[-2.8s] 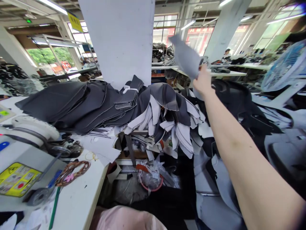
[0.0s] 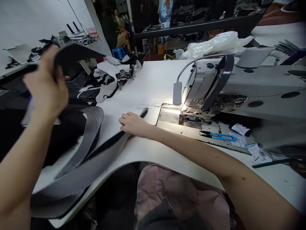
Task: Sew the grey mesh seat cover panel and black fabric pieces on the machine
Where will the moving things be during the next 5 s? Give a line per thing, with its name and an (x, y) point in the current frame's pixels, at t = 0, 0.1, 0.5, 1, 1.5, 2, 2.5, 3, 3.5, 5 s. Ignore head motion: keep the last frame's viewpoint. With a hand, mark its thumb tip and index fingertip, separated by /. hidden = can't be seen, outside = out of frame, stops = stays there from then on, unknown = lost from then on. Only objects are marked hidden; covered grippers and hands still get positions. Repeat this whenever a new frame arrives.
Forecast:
long grey-backed fabric strip: hidden (90, 64) (130, 125) (131, 130) (129, 131) (129, 130) (132, 127) (132, 125) (134, 124) (132, 118)
long black fabric panel: (93, 165) (100, 154) (126, 167) (154, 161) (156, 160) (157, 160) (159, 156) (158, 158) (158, 158) (146, 145)
right hand: (129, 132)/(127, 131) (128, 126)/(129, 130) (157, 143)/(153, 145) (166, 147)/(164, 149) (166, 147)/(165, 149) (166, 146)/(165, 148) (170, 145)/(169, 145) (169, 150)/(168, 152) (168, 153)/(167, 155) (166, 133)/(164, 133)

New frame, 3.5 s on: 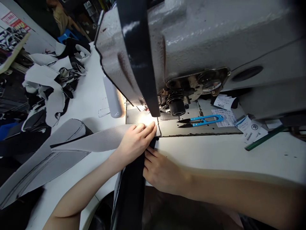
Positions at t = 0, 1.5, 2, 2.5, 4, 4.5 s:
long grey-backed fabric strip: (103, 140) (100, 132) (97, 133) (97, 124) (90, 130) (90, 130)
long black fabric panel: (130, 190) (114, 176) (112, 183) (107, 185) (124, 173) (114, 174)
left hand: (147, 135)/(156, 127) (145, 115)/(150, 111) (143, 121)/(149, 118) (69, 146)/(58, 138) (9, 205)/(15, 198) outside
right hand: (145, 169)/(147, 169) (138, 141)/(137, 140) (137, 144)/(136, 142) (133, 189)/(121, 177) (121, 147)/(109, 151) (140, 144)/(137, 145)

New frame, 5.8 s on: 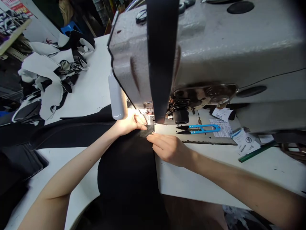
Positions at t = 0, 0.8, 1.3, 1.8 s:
wide black fabric piece: (129, 176) (132, 170) (133, 174) (134, 177)
right hand: (154, 143)/(155, 149) (157, 132)/(157, 139) (158, 134)/(156, 139) (162, 142)/(159, 143)

